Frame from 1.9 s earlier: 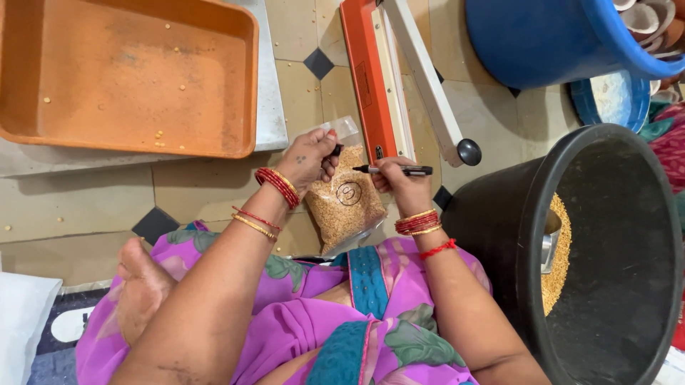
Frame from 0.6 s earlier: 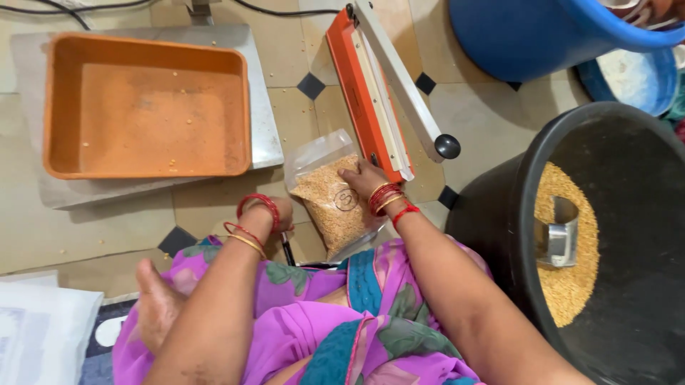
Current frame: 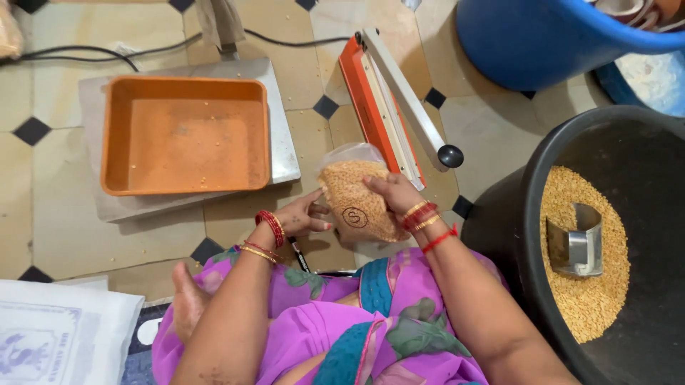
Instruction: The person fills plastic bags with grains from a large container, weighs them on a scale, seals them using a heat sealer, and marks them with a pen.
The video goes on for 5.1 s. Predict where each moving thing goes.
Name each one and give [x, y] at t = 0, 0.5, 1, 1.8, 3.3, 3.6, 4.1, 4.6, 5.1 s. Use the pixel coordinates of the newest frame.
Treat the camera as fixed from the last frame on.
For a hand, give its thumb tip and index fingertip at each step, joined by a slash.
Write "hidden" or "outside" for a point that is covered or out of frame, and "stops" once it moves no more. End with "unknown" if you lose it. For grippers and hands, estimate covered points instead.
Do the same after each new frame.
sealed bag of yellow grains marked S: [359, 198] [331, 234] outside hidden hidden hidden hidden hidden hidden
clear plastic bag for grains: hidden hidden hidden outside [327, 280] [305, 250] [330, 235] [291, 203] [528, 122]
steel scoop: [577, 242] [577, 242] [577, 242] [577, 242] [577, 242] [531, 213] [547, 198] [500, 266] [563, 212]
left hand: [327, 230]/[324, 193] [317, 290]/[304, 222] outside [108, 364]/[99, 357] [347, 339]/[329, 332] [338, 278]/[336, 288] [332, 276]/[346, 254] [294, 268]/[297, 233] [523, 180]/[548, 161]
right hand: [367, 179]/[361, 181] [375, 161]/[342, 172] [364, 186]/[358, 203] [347, 183]/[345, 195] [490, 209]/[490, 193] [527, 203]/[531, 204] [502, 223]/[518, 223] [483, 251]/[489, 253] [605, 206]/[604, 213]

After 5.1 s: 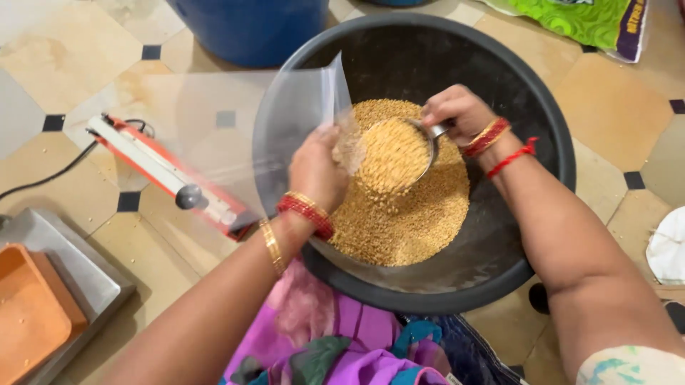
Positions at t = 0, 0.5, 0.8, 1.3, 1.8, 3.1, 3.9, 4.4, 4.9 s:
clear plastic bag for grains: [252, 134] [339, 156] [356, 146] [343, 144] [365, 170] [363, 181] [378, 188] [379, 159] [347, 151]
steel scoop: [398, 153] [436, 120] [434, 88] [389, 192] [421, 142] [433, 159] stops
left hand: [328, 160]/[337, 128] [387, 179]/[366, 131] [355, 156]/[345, 108] [323, 152]/[307, 97] [342, 185]/[352, 125] [332, 190]/[349, 166] [361, 213]/[366, 206] [385, 162]/[382, 165] [327, 131]/[309, 141]
right hand: [433, 119]/[439, 125] [406, 158]/[414, 147] [403, 146]/[412, 149] [374, 206]/[372, 197] [444, 166]/[441, 145] [395, 152]/[379, 142] [378, 203]/[383, 207] [419, 245]/[390, 243] [355, 222]/[351, 215]

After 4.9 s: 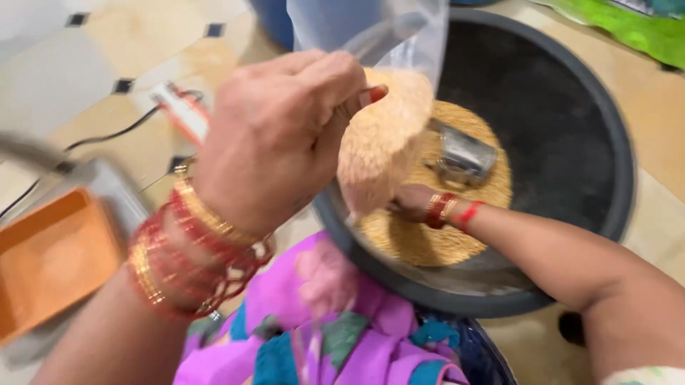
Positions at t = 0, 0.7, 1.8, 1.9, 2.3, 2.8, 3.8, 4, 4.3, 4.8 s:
clear plastic bag for grains: [385, 118] [97, 202] [145, 214] stops
left hand: [369, 90]/[351, 97] [99, 239]/[93, 231] [270, 251]/[265, 250] [275, 251]/[270, 250] [283, 254]/[279, 253] [279, 250]/[275, 249] [273, 249]/[268, 249] [275, 247]/[270, 247] [277, 246]/[272, 246] [268, 244]/[264, 244]
right hand: [383, 207]/[380, 201] [441, 189]/[456, 200] [458, 90]/[465, 113] [385, 86]/[400, 109] [74, 203]/[96, 205] [272, 63]/[279, 84] [385, 70]/[389, 86] [184, 106]/[202, 124] [89, 200]/[102, 191] [267, 189]/[271, 200]

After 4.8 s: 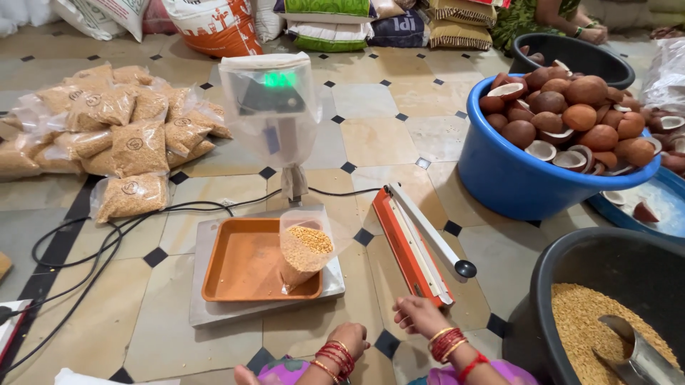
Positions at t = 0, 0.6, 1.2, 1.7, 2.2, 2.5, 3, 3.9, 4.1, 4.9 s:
clear plastic bag for grains: [306, 248] [298, 247] [309, 245] [309, 245] [309, 245] [323, 237] [322, 244] [431, 308] [413, 289] [380, 292]
left hand: [368, 345]/[362, 343] [313, 271]/[314, 270] [357, 363]/[353, 364] [346, 346]/[341, 346] [348, 309]/[346, 307] [324, 266]/[317, 249] [319, 260]/[301, 259] [400, 297]/[376, 298] [382, 296]/[361, 297] [345, 285]/[349, 290]
right hand: [402, 296]/[397, 307] [383, 297]/[385, 308] [308, 243]/[304, 242] [369, 217]/[361, 214] [583, 344]/[602, 333] [386, 325]/[381, 299] [384, 331]/[384, 320] [408, 291]/[400, 290] [411, 281]/[406, 285] [415, 290]/[417, 298]

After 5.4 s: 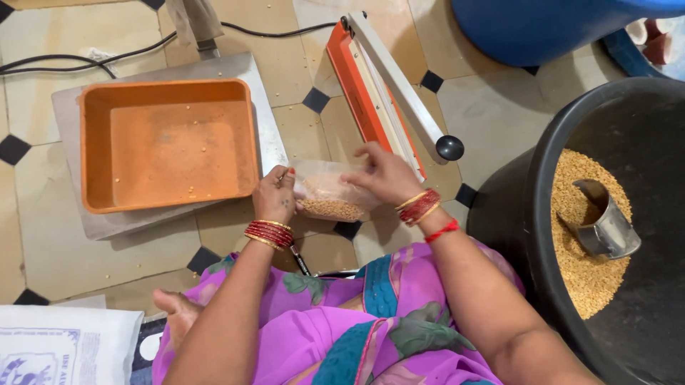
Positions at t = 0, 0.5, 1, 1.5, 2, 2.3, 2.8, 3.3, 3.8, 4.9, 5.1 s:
black marker pen: [300, 261] [300, 261] [300, 261] [300, 261] [300, 261] [317, 272] [370, 228] [329, 156] [329, 148] [328, 162] [329, 166]
clear plastic bag for grains: [331, 195] [343, 151] [353, 139] [359, 140] stops
orange heat sealer with white lever: [385, 94] [385, 94] [385, 94] [385, 94] [387, 113] [394, 109] [390, 107] [388, 109] [371, 102] stops
left hand: [292, 169]/[297, 174] [360, 197]/[363, 187] [352, 210]/[350, 184] [351, 209]/[348, 188] [297, 248]/[306, 237] [303, 251]/[313, 243] [347, 235]/[346, 231] [354, 171]/[360, 178] [354, 166]/[362, 163] [329, 153]/[336, 162] [324, 155]/[333, 161]
right hand: [345, 179]/[359, 157] [368, 148]/[384, 146] [401, 123]/[401, 122] [486, 87]/[463, 101] [420, 126]/[429, 135] [429, 121]/[435, 134] [430, 124]/[432, 135] [441, 116]/[446, 127] [368, 141]/[374, 134] [355, 153]/[355, 144] [357, 157]/[356, 148]

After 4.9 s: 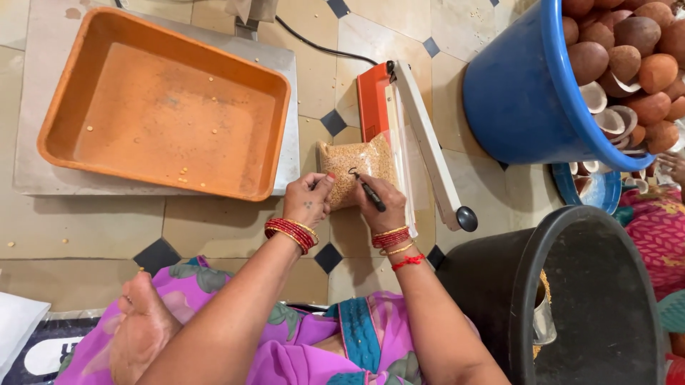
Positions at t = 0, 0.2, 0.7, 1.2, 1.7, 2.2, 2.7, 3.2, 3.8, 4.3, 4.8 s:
black marker pen: [370, 192] [371, 197] [363, 192] [376, 184] [391, 186] [371, 189] [367, 170] [361, 165] [377, 212] [363, 234] [363, 235]
clear plastic bag for grains: [359, 171] [359, 171] [359, 171] [359, 171] [359, 171] [359, 171] [361, 171] [373, 184] [334, 252] [324, 244] [326, 246]
left hand: [333, 174]/[334, 184] [326, 172]/[330, 181] [332, 175]/[324, 183] [327, 172]/[330, 184] [323, 172]/[327, 182] [339, 178]/[339, 185] [330, 163]/[330, 172] [323, 159]/[324, 167] [347, 189]/[347, 198] [328, 167]/[323, 181] [328, 167]/[324, 181]
right hand: [359, 184]/[362, 175] [360, 188]/[363, 179] [352, 184]/[355, 173] [365, 176]/[368, 165] [374, 179]/[367, 180] [346, 191]/[341, 185] [392, 184]/[383, 197] [403, 190]/[391, 202] [379, 204]/[376, 192] [355, 228]/[351, 227] [355, 232]/[351, 230]

